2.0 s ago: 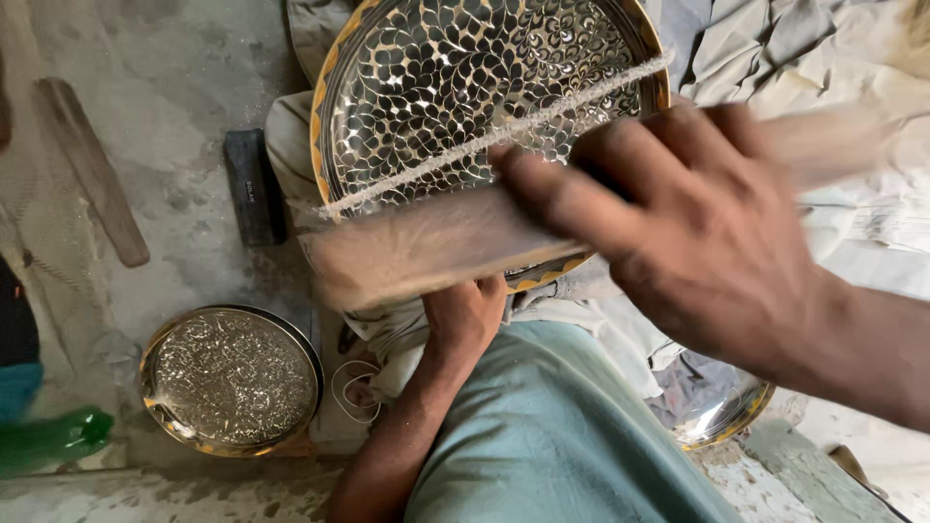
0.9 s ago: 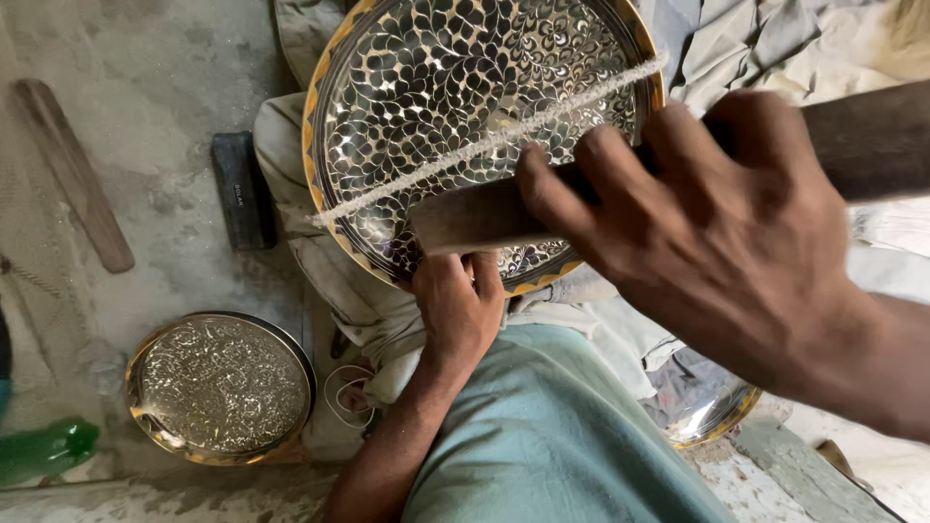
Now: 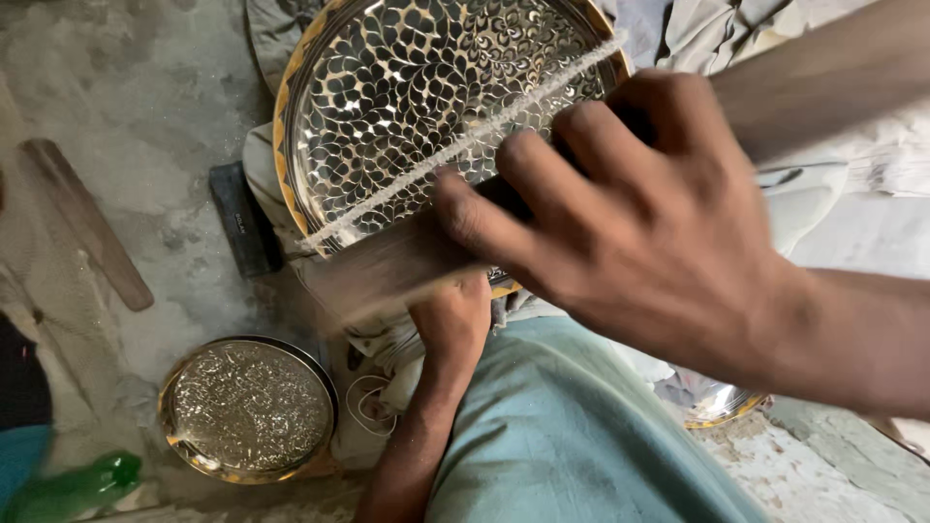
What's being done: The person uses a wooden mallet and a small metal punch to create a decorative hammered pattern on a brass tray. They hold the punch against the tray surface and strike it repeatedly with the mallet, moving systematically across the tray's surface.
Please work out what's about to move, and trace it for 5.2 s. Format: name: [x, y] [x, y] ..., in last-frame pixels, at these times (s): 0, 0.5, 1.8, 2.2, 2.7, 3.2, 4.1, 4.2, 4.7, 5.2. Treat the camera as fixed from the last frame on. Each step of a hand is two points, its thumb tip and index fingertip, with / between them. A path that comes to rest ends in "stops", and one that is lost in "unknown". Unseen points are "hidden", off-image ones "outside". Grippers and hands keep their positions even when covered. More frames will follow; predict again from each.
flat wooden mallet stick: [625, 167] [724, 177] [791, 181] [786, 198] [754, 225] [768, 217] [711, 194] [705, 183] [624, 148] [564, 154]
small metal punch: [458, 241] [460, 219] [580, 188] [584, 194] [577, 201] [586, 196] [455, 236] [462, 234] [461, 238] [453, 238]
left hand: [476, 242]/[463, 237] [498, 221]/[474, 191] [572, 219]/[577, 185] [577, 222]/[585, 188] [581, 223]/[589, 194] [581, 222]/[586, 193] [489, 237]/[466, 235] [495, 236]/[471, 236] [487, 235]/[463, 241] [477, 237]/[451, 228]
right hand: [525, 223]/[474, 162] [737, 228]/[751, 131] [734, 236]/[749, 172] [754, 229]/[763, 174] [745, 241]/[757, 179] [760, 245]/[761, 177] [733, 204]/[703, 139] [717, 185]/[675, 136] [617, 163]/[540, 127] [570, 154]/[509, 110]

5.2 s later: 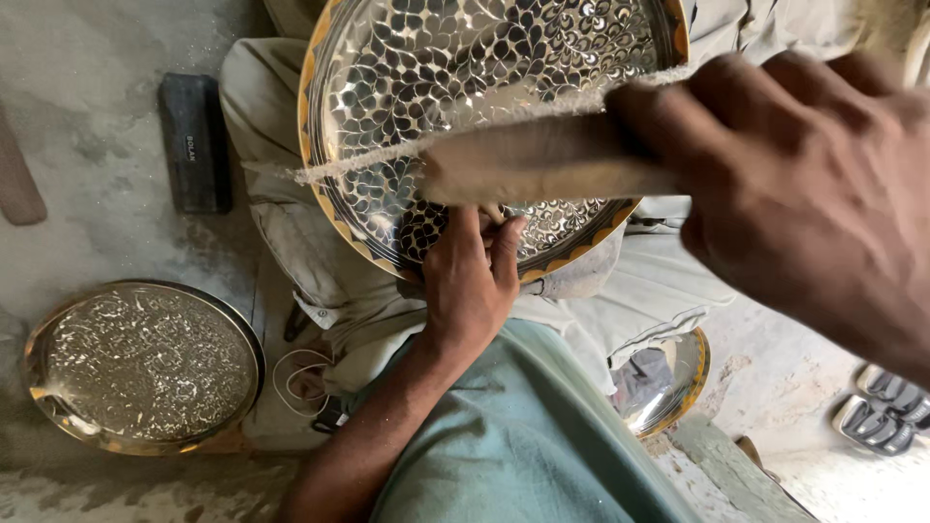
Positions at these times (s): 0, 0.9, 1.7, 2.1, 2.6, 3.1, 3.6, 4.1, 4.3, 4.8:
flat wooden mallet stick: [683, 148] [674, 147] [689, 161] [682, 134] [727, 215] [795, 235] [783, 229] [737, 239] [732, 244] [752, 231]
small metal punch: [494, 215] [491, 207] [495, 208] [481, 215] [536, 205] [591, 195] [597, 197] [591, 206] [589, 206] [599, 206]
left hand: [522, 219]/[493, 204] [520, 219]/[496, 210] [522, 218]/[497, 208] [516, 223]/[485, 213] [505, 219]/[482, 192] [588, 227]/[596, 189] [587, 227]/[596, 193] [588, 229]/[601, 198] [584, 230]/[602, 198] [580, 228]/[600, 203]
right hand: [687, 150]/[638, 87] [685, 160]/[656, 106] [699, 175]/[656, 115] [718, 151]/[677, 93] [774, 227]/[729, 139] [798, 266]/[816, 188] [743, 260]/[766, 198] [736, 265]/[746, 206] stops

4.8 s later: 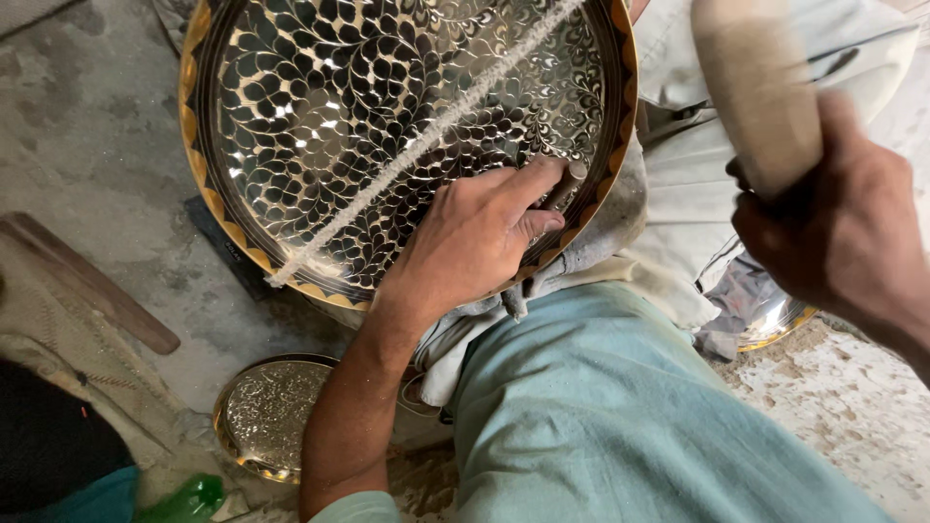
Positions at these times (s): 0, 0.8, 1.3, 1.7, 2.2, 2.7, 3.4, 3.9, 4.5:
flat wooden mallet stick: [777, 138] [793, 146] [783, 140] [780, 143] [759, 196] [838, 186] [923, 180] [550, 267] [607, 196]
small metal punch: [565, 186] [562, 191] [566, 187] [565, 187] [574, 196] [534, 208] [484, 260] [465, 259] [454, 270]
left hand: [554, 219]/[565, 183] [563, 225]/[557, 198] [567, 222]/[556, 192] [561, 219]/[561, 193] [563, 223]/[572, 197] [551, 229]/[539, 197] [521, 254]/[496, 247] [506, 254]/[485, 258] [486, 267]/[458, 268]
right hand: [762, 191]/[755, 118] [818, 174]/[802, 102] [781, 189]/[775, 129] [771, 194]/[776, 124] [776, 223]/[757, 163] [835, 230]/[846, 150] [860, 220]/[923, 111] [573, 253]/[465, 186] [520, 209]/[499, 193]

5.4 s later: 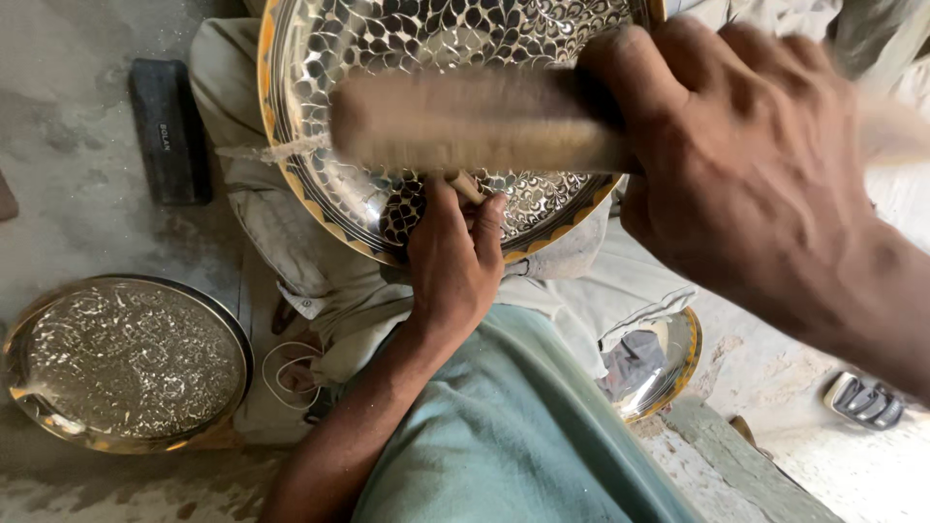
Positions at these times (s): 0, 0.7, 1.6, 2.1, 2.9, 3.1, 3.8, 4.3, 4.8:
flat wooden mallet stick: [639, 122] [700, 118] [712, 234] [708, 248] [709, 247] [706, 244] [838, 91] [781, 112] [806, 113]
small metal punch: [468, 189] [466, 204] hidden hidden [555, 336] [487, 176] [504, 164] [503, 163] [493, 173]
left hand: [505, 196]/[472, 176] [498, 199]/[470, 193] outside/[571, 500] outside [568, 335]/[562, 332] [524, 194]/[497, 164] [535, 175]/[508, 154] [534, 179]/[503, 155] [526, 169]/[502, 154]
right hand: [632, 138]/[628, 98] [684, 154]/[653, 93] [675, 255]/[706, 235] [670, 264]/[705, 245] [672, 264]/[706, 252] [673, 261]/[706, 247] [751, 138]/outside [750, 130]/[748, 43] [725, 147]/[702, 53]

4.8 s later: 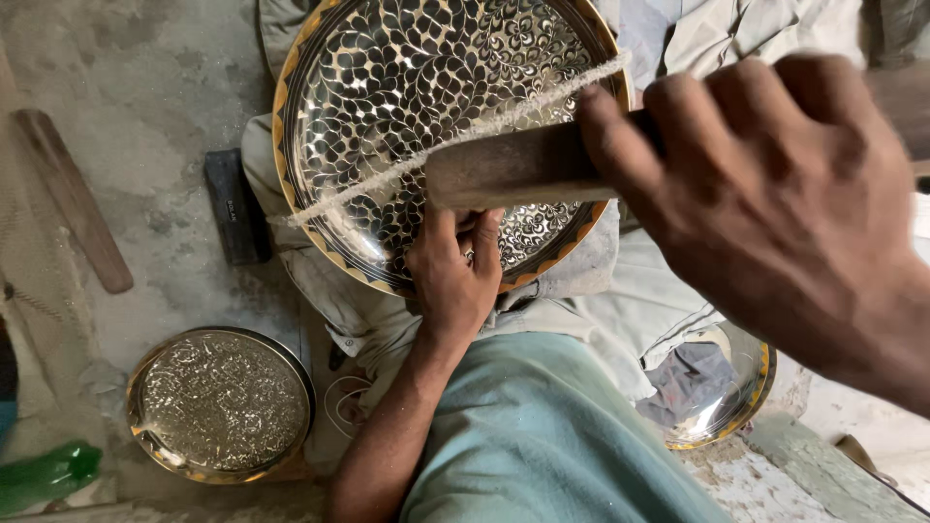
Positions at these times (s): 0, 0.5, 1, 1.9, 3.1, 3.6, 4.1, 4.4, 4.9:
flat wooden mallet stick: [683, 145] [659, 163] [641, 159] [649, 182] [676, 269] [620, 351] [620, 351] [636, 335] [837, 263]
small metal punch: [468, 216] [466, 229] [469, 207] hidden [264, 254] [362, 272] [317, 301] [399, 269] [439, 251]
left hand: [496, 210]/[476, 198] [498, 217]/[478, 211] [495, 212]/[480, 213] [473, 221]/[448, 201] [305, 260]/[277, 247] [397, 282]/[375, 260] [365, 305]/[328, 276] [440, 276]/[416, 263] [472, 238]/[448, 242]
right hand: [652, 174]/[602, 98] [656, 169]/[596, 114] [644, 160]/[609, 80] [677, 195]/[606, 110] [668, 277]/[706, 236] [618, 201]/[692, 142] [704, 163]/[733, 168] [600, 309]/[639, 253] [769, 300]/[855, 200]

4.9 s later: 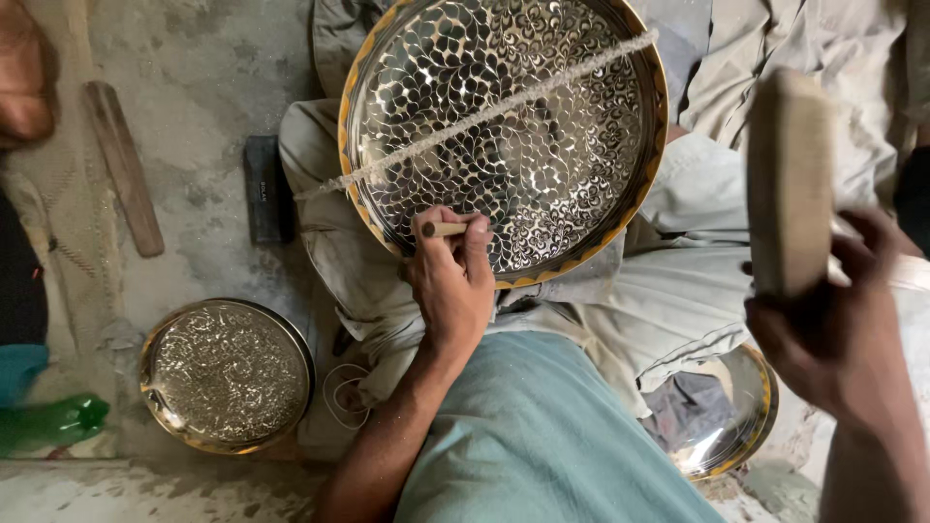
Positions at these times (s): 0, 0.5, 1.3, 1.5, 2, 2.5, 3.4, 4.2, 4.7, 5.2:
flat wooden mallet stick: [793, 254] [580, 137] [508, 150] [476, 160] [459, 150] [428, 147] [375, 96] [461, 109] [642, 114] [592, 83]
left hand: [481, 219]/[460, 221] [478, 219]/[459, 223] [476, 229]/[456, 226] [479, 231]/[463, 229] [475, 238]/[466, 242] [471, 236]/[464, 243] [458, 211]/[443, 218] [467, 227]/[454, 256] [485, 219]/[464, 220] [486, 216]/[469, 221]
right hand: [747, 304]/[829, 216] [534, 156]/[475, 80] [557, 180]/[479, 130] [542, 162]/[482, 112] [547, 191]/[483, 134] [542, 164]/[480, 109] [546, 133]/[466, 65] [539, 154]/[496, 108] [663, 125]/[603, 83] [587, 138]/[519, 97]

